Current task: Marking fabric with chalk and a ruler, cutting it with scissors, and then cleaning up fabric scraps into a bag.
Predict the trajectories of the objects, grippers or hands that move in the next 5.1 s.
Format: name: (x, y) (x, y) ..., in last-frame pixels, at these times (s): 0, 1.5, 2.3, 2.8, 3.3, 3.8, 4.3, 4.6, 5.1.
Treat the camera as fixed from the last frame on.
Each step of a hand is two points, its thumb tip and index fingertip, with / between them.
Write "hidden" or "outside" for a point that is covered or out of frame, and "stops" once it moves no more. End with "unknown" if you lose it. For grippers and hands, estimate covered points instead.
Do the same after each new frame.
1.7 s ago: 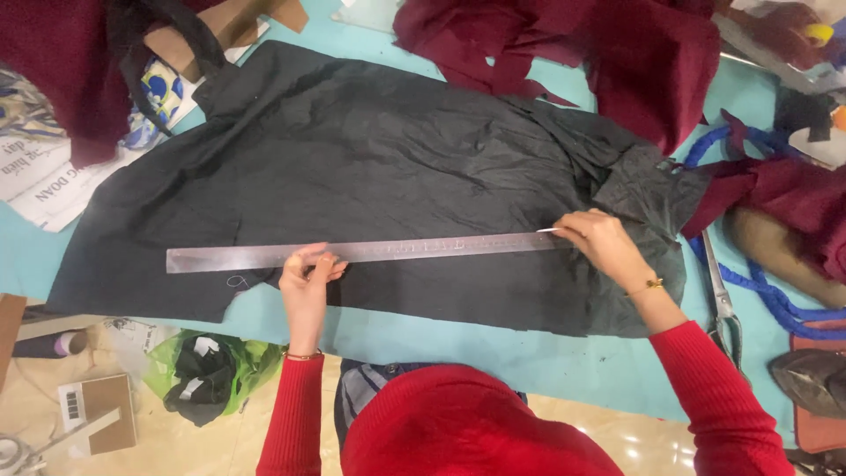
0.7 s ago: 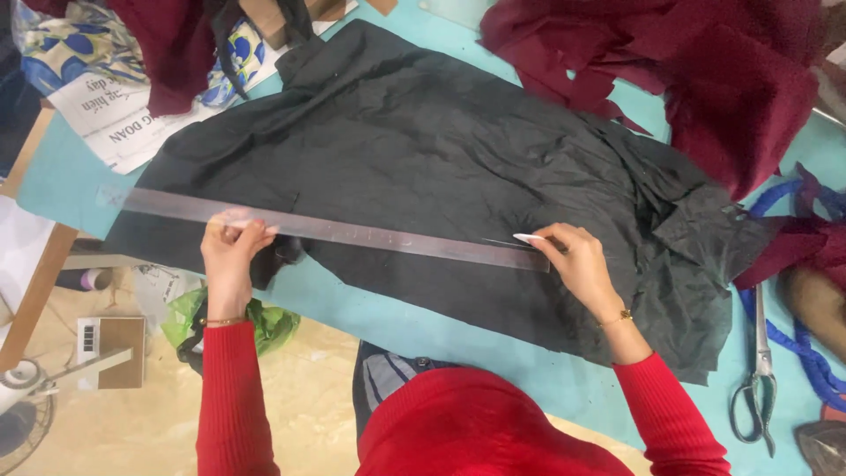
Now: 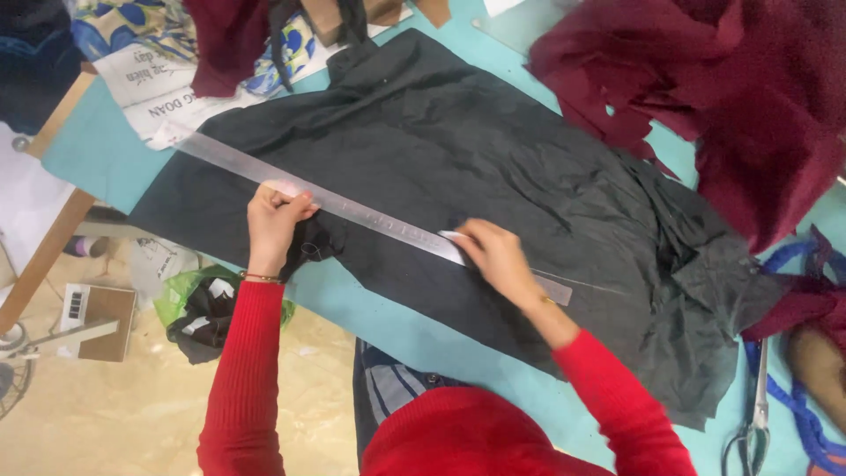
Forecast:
long clear ruler: (364, 216) (268, 170) (398, 266) (647, 231) (742, 326) (706, 325) stops
white tailor's chalk: (452, 235) (319, 179) (496, 344) (644, 353) (729, 417) (707, 413) stops
large tailor's scissors: (760, 413) (760, 413) (760, 413) (760, 413) (760, 413) (760, 413) (803, 440) (826, 451) outside
large black fabric: (443, 192) (443, 192) (443, 192) (448, 202) (472, 201) (472, 201) (472, 201) (487, 213) (517, 218)
left hand: (308, 193)/(296, 196) (277, 179)/(269, 178) (328, 245)/(327, 243) (296, 226)/(291, 234) (313, 217)/(279, 191) (422, 288)/(396, 256) (608, 398)/(609, 367) (624, 389)/(615, 394) (672, 384)/(654, 361)
right hand: (452, 237)/(456, 239) (322, 182)/(331, 181) (507, 340)/(513, 345) (656, 358)/(658, 363) (740, 424)/(736, 432) (733, 430)/(735, 429) (734, 442)/(769, 433) (751, 448)/(780, 441) (793, 467)/(790, 435)

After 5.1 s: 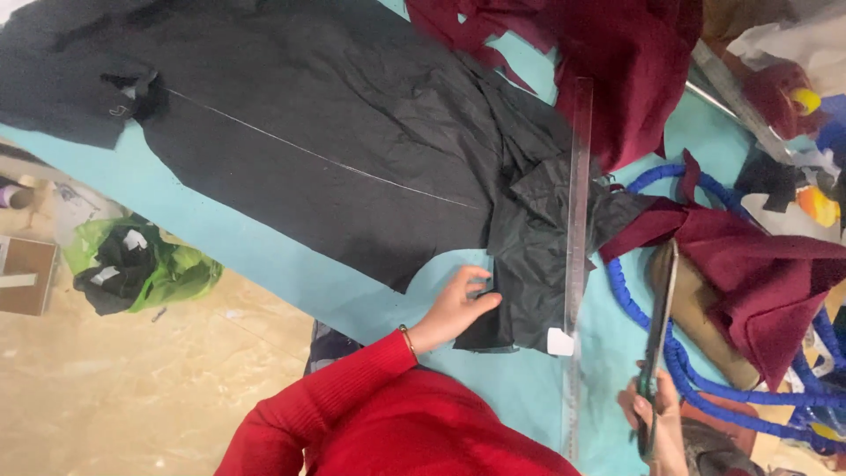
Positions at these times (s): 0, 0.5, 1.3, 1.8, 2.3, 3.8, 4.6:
large tailor's scissors: (653, 354) (595, 291) (583, 234) (610, 275) (591, 249) (561, 218) (551, 219)
left hand: (499, 296)/(492, 279) (557, 306)/(556, 269) (517, 303)/(512, 247) (519, 289)/(488, 253) (518, 287)/(487, 254) (517, 286)/(494, 247) (516, 286)/(495, 246)
right hand: (633, 392)/(639, 364) (619, 327)/(589, 295) (620, 267)/(579, 244) (649, 303)/(609, 282) (633, 266)/(577, 258) (603, 245)/(566, 220) (585, 247)/(552, 221)

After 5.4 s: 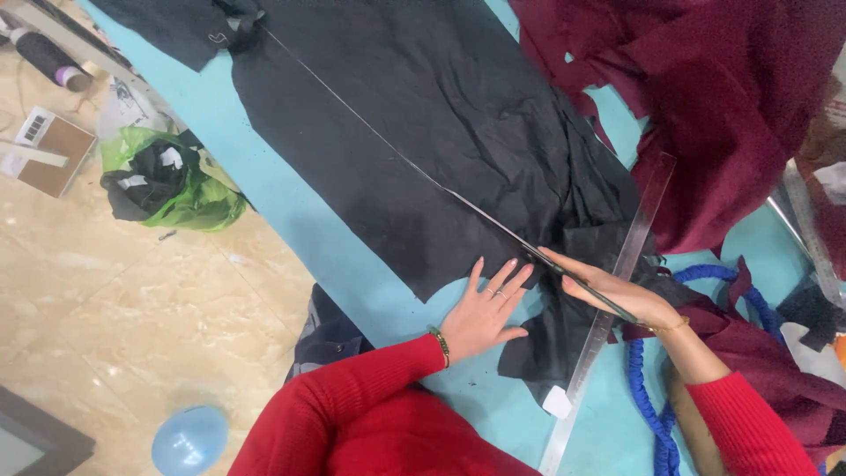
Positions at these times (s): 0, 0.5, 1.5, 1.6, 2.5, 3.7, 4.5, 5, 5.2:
large tailor's scissors: (535, 251) (506, 232) (456, 197) (445, 189) (401, 150) (335, 92) (350, 139) (386, 287) (386, 283)
left hand: (530, 331)/(526, 283) (530, 331)/(527, 281) (497, 344)/(516, 309) (483, 343)/(501, 318) (249, 67)/(246, 38) (237, 47)/(219, 14) (234, 45)/(211, 8) (248, 62)/(248, 54) (371, 169)/(380, 156)
right hand: (555, 278)/(539, 250) (522, 255)/(507, 229) (465, 219)/(459, 195) (455, 209)/(450, 189) (412, 169)/(421, 165) (327, 96)/(348, 102) (340, 176)/(360, 136) (391, 332)/(418, 295) (398, 323)/(424, 289)

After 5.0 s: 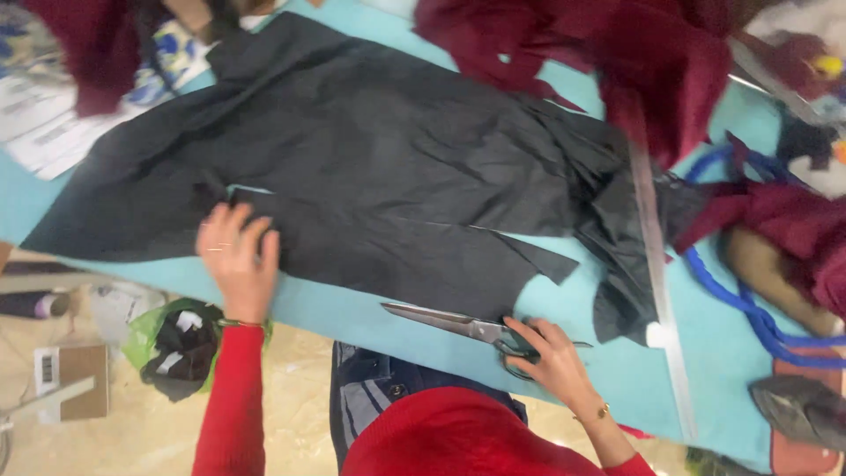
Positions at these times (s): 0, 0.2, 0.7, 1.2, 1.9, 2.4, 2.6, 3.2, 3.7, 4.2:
large black fabric: (370, 152) (370, 152) (370, 152) (370, 152) (370, 152) (370, 152) (370, 152) (370, 152) (392, 143) (437, 151)
black fabric strip: (403, 258) (403, 258) (367, 250) (636, 236) (775, 215) (739, 215) stops
left hand: (273, 227)/(270, 221) (418, 248)/(420, 233) (511, 258)/(524, 227) (566, 232)/(558, 227) (479, 321)/(482, 301) (470, 337)/(446, 305) (474, 339)/(448, 308) (232, 274)/(175, 264) (113, 220)/(107, 221) (441, 212)/(454, 174)
right hand: (505, 362)/(509, 320) (511, 354)/(516, 315) (544, 262)/(549, 261) outside outside (549, 323)/(552, 301) (533, 318)/(528, 305) (435, 278)/(432, 264) (361, 285)/(361, 267) (416, 257)/(424, 238)

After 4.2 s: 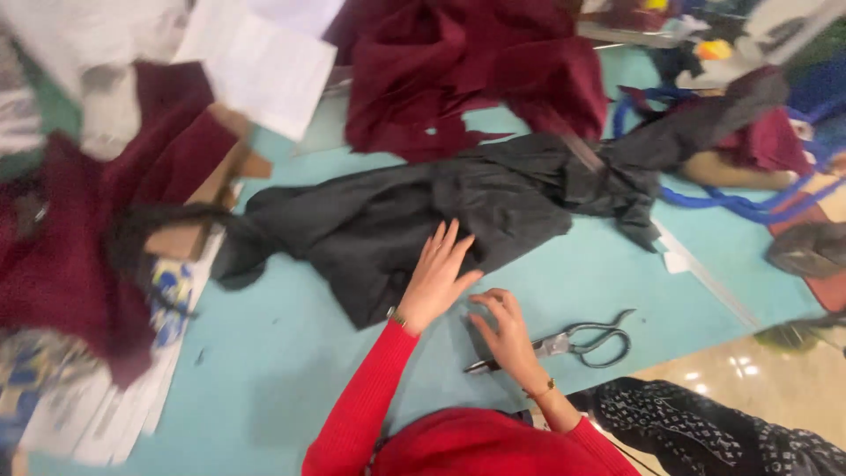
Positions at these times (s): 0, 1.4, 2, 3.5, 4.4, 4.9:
large black fabric: (423, 218) (404, 285) (336, 323) (410, 349) outside outside
left hand: (478, 270)/(469, 235) (240, 410)/(213, 408) (238, 374)/(237, 374) outside outside unknown
right hand: (474, 315)/(472, 296) (577, 235)/(602, 230) (354, 395)/(327, 373) (425, 386)/(412, 379) outside outside

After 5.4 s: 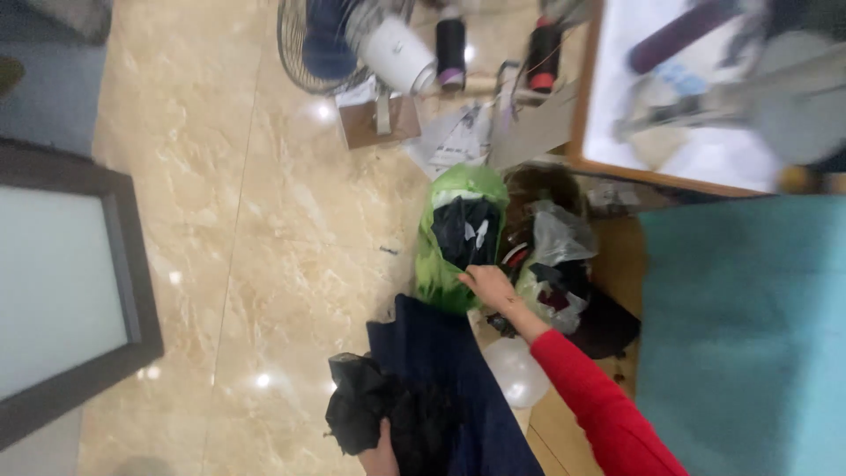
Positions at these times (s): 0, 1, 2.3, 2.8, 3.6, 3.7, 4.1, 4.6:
large black fabric: (390, 413) (587, 381) outside outside outside outside outside outside
green plastic bag: (463, 238) hidden outside outside outside outside outside outside
left hand: (381, 421)/(357, 431) (581, 396)/(547, 360) outside outside outside outside outside outside

